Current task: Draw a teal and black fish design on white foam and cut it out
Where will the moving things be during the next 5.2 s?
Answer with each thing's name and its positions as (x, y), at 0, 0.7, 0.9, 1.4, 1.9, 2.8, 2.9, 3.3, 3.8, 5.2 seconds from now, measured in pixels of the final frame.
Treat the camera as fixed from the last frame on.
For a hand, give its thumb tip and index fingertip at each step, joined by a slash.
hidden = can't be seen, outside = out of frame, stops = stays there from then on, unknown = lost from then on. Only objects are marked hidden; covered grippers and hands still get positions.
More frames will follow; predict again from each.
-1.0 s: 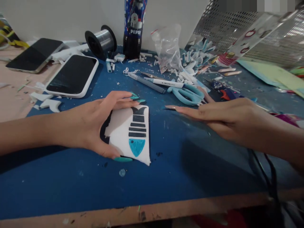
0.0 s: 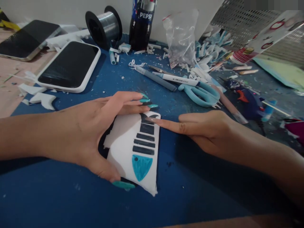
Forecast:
left hand: (117, 175)/(146, 97) (121, 173)/(148, 99) (118, 173)/(146, 99) (120, 173)/(146, 99) (130, 163)/(144, 105) (116, 172)/(143, 99) (116, 171)/(143, 99) (119, 173)/(146, 101) (119, 172)/(146, 99) (117, 170)/(145, 99)
right hand: (188, 124)/(150, 121) (187, 124)/(149, 120) (187, 125)/(150, 120) (187, 126)/(150, 120) (183, 126)/(147, 120) (189, 125)/(149, 121) (190, 126)/(150, 122) (191, 125)/(150, 121) (192, 127)/(150, 122) (192, 128)/(150, 122)

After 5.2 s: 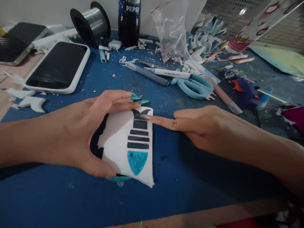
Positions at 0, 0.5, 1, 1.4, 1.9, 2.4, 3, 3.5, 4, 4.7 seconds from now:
green-handled craft knife: (148, 119) (156, 121) (151, 118) (150, 118) (149, 118) (147, 119) (145, 119) (154, 120) (159, 120) (158, 111)
left hand: (111, 167)/(134, 95) (109, 166)/(133, 96) (110, 165)/(134, 95) (112, 167)/(136, 97) (114, 167)/(135, 98) (115, 164)/(134, 97) (108, 167)/(134, 97) (108, 168)/(134, 96) (109, 168)/(136, 96) (108, 175)/(137, 96)
right hand: (185, 121)/(142, 118) (191, 119)/(150, 119) (190, 116)/(149, 118) (187, 118)/(145, 119) (186, 117)/(145, 118) (182, 119)/(142, 119) (184, 120)/(139, 117) (198, 121)/(150, 118) (210, 123)/(155, 121) (184, 115)/(150, 112)

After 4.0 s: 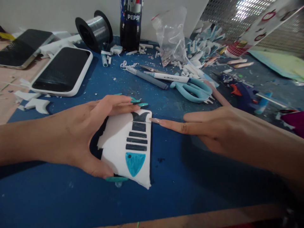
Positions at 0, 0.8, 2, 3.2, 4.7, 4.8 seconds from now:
white foam sheet with fish drawing: (128, 146) (128, 145) (129, 145) (128, 145) (118, 133) (119, 133)
green-handled craft knife: (158, 123) (156, 114) (144, 119) (142, 121) (160, 86) (164, 88)
left hand: (109, 169)/(136, 100) (107, 175)/(136, 99) (107, 174)/(138, 100) (106, 177)/(138, 99) (87, 158)/(125, 75) (116, 131)/(106, 72)
right hand: (207, 126)/(154, 124) (181, 118)/(149, 115) (181, 121)/(140, 119) (183, 124)/(135, 121) (163, 96)/(143, 78) (163, 98)/(147, 81)

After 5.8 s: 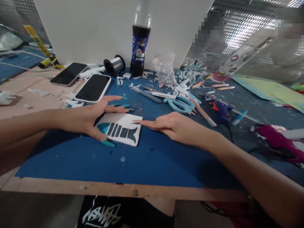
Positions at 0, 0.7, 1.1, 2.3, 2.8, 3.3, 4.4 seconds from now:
white foam sheet with fish drawing: (120, 129) (123, 126) (123, 127) hidden hidden hidden (141, 105)
green-handled craft knife: (144, 125) (144, 126) (145, 126) (143, 127) (146, 127) (164, 119) (166, 116)
left hand: (110, 139)/(123, 99) (116, 132)/(127, 97) (114, 133)/(128, 99) unknown
right hand: (157, 125)/(134, 122) (162, 126)/(137, 124) (163, 126)/(138, 124) (166, 129)/(138, 125) (169, 128)/(140, 124) (181, 123)/(159, 118) (160, 88)/(160, 113)

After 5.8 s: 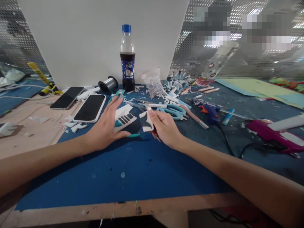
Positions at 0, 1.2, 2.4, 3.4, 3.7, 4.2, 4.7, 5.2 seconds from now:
white foam sheet with fish drawing: (124, 118) (126, 115) (130, 132) (127, 132) (121, 135) stops
green-handled craft knife: (155, 131) (151, 113) (159, 117) (147, 114) (145, 127) (140, 135) (145, 133) (148, 134)
small foam piece with black fish tail: (146, 121) hidden hidden hidden (160, 111) stops
left hand: (131, 133)/(124, 98) (126, 127)/(115, 100) (128, 148)/(124, 114) (129, 151)/(120, 113) (125, 156)/(120, 108) (118, 150)/(121, 111) stops
right hand: (147, 107)/(153, 128) (149, 121)/(151, 116) (147, 115)/(151, 122) (147, 117)/(139, 109) (152, 129)/(136, 123) (160, 137)/(136, 134) (149, 135)/(140, 127) (165, 137)/(140, 127)

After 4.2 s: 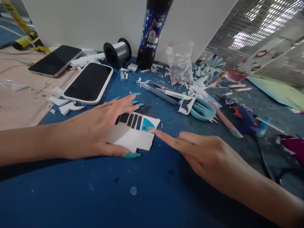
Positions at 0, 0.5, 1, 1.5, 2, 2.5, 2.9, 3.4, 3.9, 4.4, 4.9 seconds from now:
green-handled craft knife: (157, 134) (167, 135) (170, 136) (155, 134) (155, 133) (154, 125) (151, 127) (151, 127) (151, 126) (154, 129) (161, 129)
left hand: (126, 150)/(137, 97) (126, 151)/(139, 99) (127, 152)/(138, 97) (127, 150)/(140, 97) (131, 151)/(137, 99) (138, 159)/(126, 102) (138, 158)/(128, 105) (138, 162)/(130, 107) (132, 153)/(133, 98) (130, 151)/(142, 102) (121, 150)/(141, 99)
right hand: (185, 143)/(152, 132) (176, 140)/(159, 124) (192, 145)/(161, 125) (192, 146)/(155, 132) (196, 151)/(156, 133) (194, 151)/(155, 125) (193, 148)/(153, 125) (193, 150)/(153, 125) (191, 142)/(151, 123) (196, 133)/(151, 126) (205, 128)/(161, 125)

